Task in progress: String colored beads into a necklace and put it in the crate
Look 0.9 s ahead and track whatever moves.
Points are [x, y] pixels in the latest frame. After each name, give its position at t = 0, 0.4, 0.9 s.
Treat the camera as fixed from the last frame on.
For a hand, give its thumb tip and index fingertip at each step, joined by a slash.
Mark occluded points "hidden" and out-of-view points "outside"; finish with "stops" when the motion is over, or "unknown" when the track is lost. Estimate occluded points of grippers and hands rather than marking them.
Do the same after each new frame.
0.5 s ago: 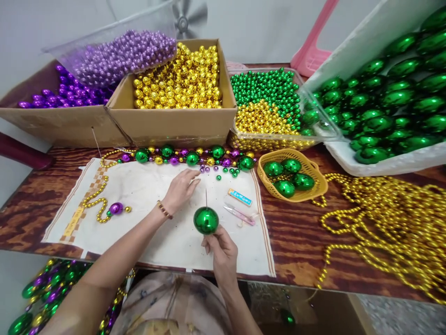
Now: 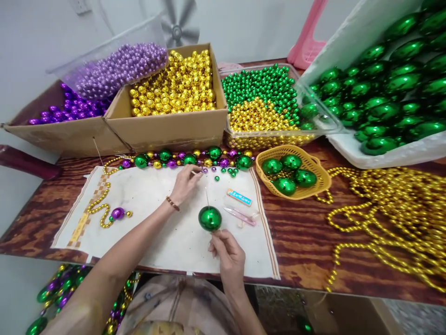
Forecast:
long beading needle: [208, 199] [200, 203] [196, 205]
large green bead: [210, 219] [204, 220] [202, 222]
small light purple bead: [204, 170] [192, 184] [189, 185]
left hand: [202, 174]/[203, 173] [187, 181]/[193, 179] [183, 183]/[189, 179]

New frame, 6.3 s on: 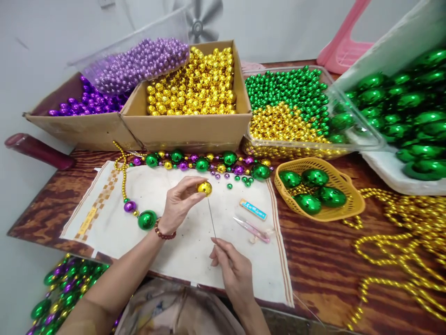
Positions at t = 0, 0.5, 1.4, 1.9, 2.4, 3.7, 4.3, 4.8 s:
long beading needle: [212, 219] [209, 217] [239, 206] [250, 211] [227, 213] hidden [205, 186] [225, 193]
large gold bead: [204, 189] [201, 185] [234, 225] [242, 230] [231, 231] hidden [210, 205] [227, 218]
small green bead: [229, 186] [229, 186] [229, 186] [223, 185] [216, 183] hidden [208, 197] [226, 207]
left hand: [205, 193]/[205, 181] [199, 184]/[202, 175] [218, 203]/[223, 191] [229, 187]/[232, 188] [217, 180]/[221, 179] unknown
right hand: [218, 247]/[210, 241] [216, 246]/[208, 240] [229, 235]/[223, 239] [236, 246]/[230, 243] [236, 250]/[228, 246] unknown

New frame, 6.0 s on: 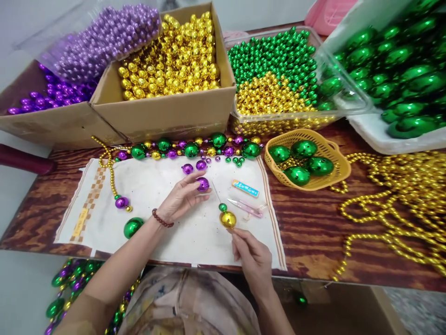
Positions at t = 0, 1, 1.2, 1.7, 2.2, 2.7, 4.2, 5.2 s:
long beading needle: [217, 195] [218, 204] [219, 210] [213, 208] [209, 202] [218, 199] [236, 196] [220, 194]
large gold bead: [228, 220] [223, 222] [222, 225] [219, 226] [212, 213] [220, 215] [240, 214] [220, 208]
small green bead: [223, 207] [220, 212] [221, 215] [216, 215] [217, 210] [218, 205] [235, 200] [219, 197]
large purple bead: [203, 184] [209, 191] [208, 195] [199, 192] [200, 188] [217, 189] [235, 185] [221, 185]
small gold bead: hidden hidden hidden hidden hidden hidden [226, 154] [220, 172]
left hand: [201, 182]/[205, 174] [216, 199]/[211, 183] [217, 204]/[212, 186] [211, 199]/[204, 182] [212, 194]/[203, 180] [217, 188]/[218, 178] [224, 150]/[233, 148] [223, 168]/[225, 167]
right hand: [235, 234]/[227, 232] [228, 232]/[221, 237] [225, 233]/[218, 241] [221, 234]/[214, 241] [214, 226]/[207, 230] [222, 220]/[219, 226] [251, 227]/[245, 237] [223, 219]/[221, 228]

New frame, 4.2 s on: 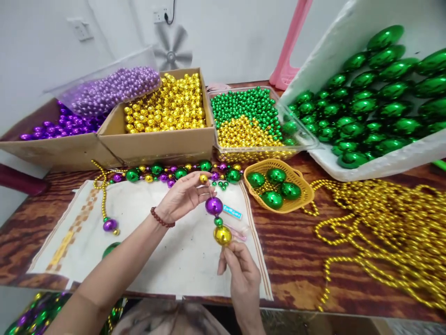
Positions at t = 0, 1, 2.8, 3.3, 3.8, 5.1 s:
long beading needle: [217, 216] [204, 215] hidden hidden hidden [218, 244]
large gold bead: [222, 235] [206, 231] hidden hidden [119, 250] [119, 250]
small green bead: [218, 221] [205, 219] hidden hidden [129, 252] [129, 252]
large purple bead: [214, 206] [203, 205] hidden hidden [138, 249] [138, 249]
small gold bead: [203, 179] [202, 194] hidden [151, 238] [152, 242] [152, 242]
left hand: [203, 175]/[211, 174] [203, 190]/[207, 190] [164, 246]/[163, 248] [149, 242]/[153, 239] [159, 210]/[161, 204] [215, 188]/[215, 186]
right hand: [229, 246]/[224, 257] [206, 240]/[205, 250] unknown

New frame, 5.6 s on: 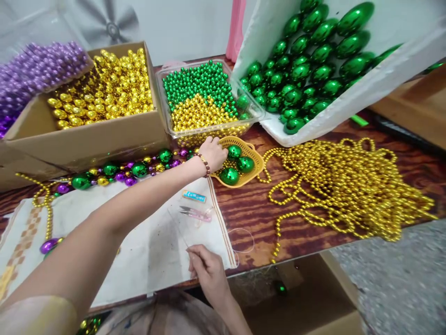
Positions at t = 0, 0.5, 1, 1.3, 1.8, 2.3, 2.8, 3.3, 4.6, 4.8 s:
long beading needle: [180, 231] [181, 209] [182, 186] [175, 194] [171, 218] [159, 222] [161, 222] [161, 225] [156, 225] [157, 224]
large green bead: [202, 168] [181, 184] [166, 218] [166, 219] [136, 193] [130, 189] [141, 203] [136, 204] [129, 204] [128, 206]
left hand: [222, 163]/[221, 156] [185, 198]/[176, 162] [174, 236]/[170, 203] [165, 232]/[168, 207] [138, 203]/[132, 183] [125, 192]/[127, 175] [140, 210]/[136, 187] [132, 212]/[132, 189] [119, 210]/[125, 188] [125, 217]/[120, 191]
right hand: [191, 252]/[185, 256] [194, 244]/[190, 248] [179, 213]/[179, 212] [175, 211]/[176, 212] [173, 246]/[167, 244] [165, 251]/[158, 248] [161, 242]/[155, 239] [162, 243]/[156, 241] [160, 241]/[153, 241] [158, 237]/[151, 237]

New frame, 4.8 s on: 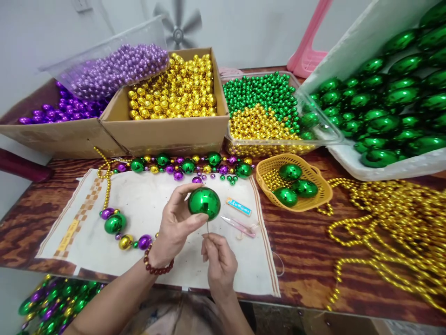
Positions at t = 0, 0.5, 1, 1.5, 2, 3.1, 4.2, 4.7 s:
long beading needle: [208, 226] [212, 227] [258, 244] [257, 245] [273, 223] [203, 224] hidden [213, 200]
large green bead: [204, 204] [214, 196] [277, 177] [274, 177] stops
large green bead: [290, 172] [290, 172] [290, 172] [303, 170] [243, 208] [194, 189] [201, 218] [212, 222]
left hand: [207, 214]/[200, 188] [217, 201]/[215, 177] [284, 183]/[282, 173] [302, 178]/[310, 164] [244, 223]/[250, 195] [189, 189]/[193, 175] [197, 228]/[204, 200] [207, 226]/[213, 200]
right hand: [209, 239]/[201, 237] [217, 248]/[207, 250] [251, 267]/[240, 262] [255, 269]/[241, 263] [259, 245]/[251, 240] [207, 255]/[199, 249] [206, 244]/[196, 242] [213, 237]/[208, 238]

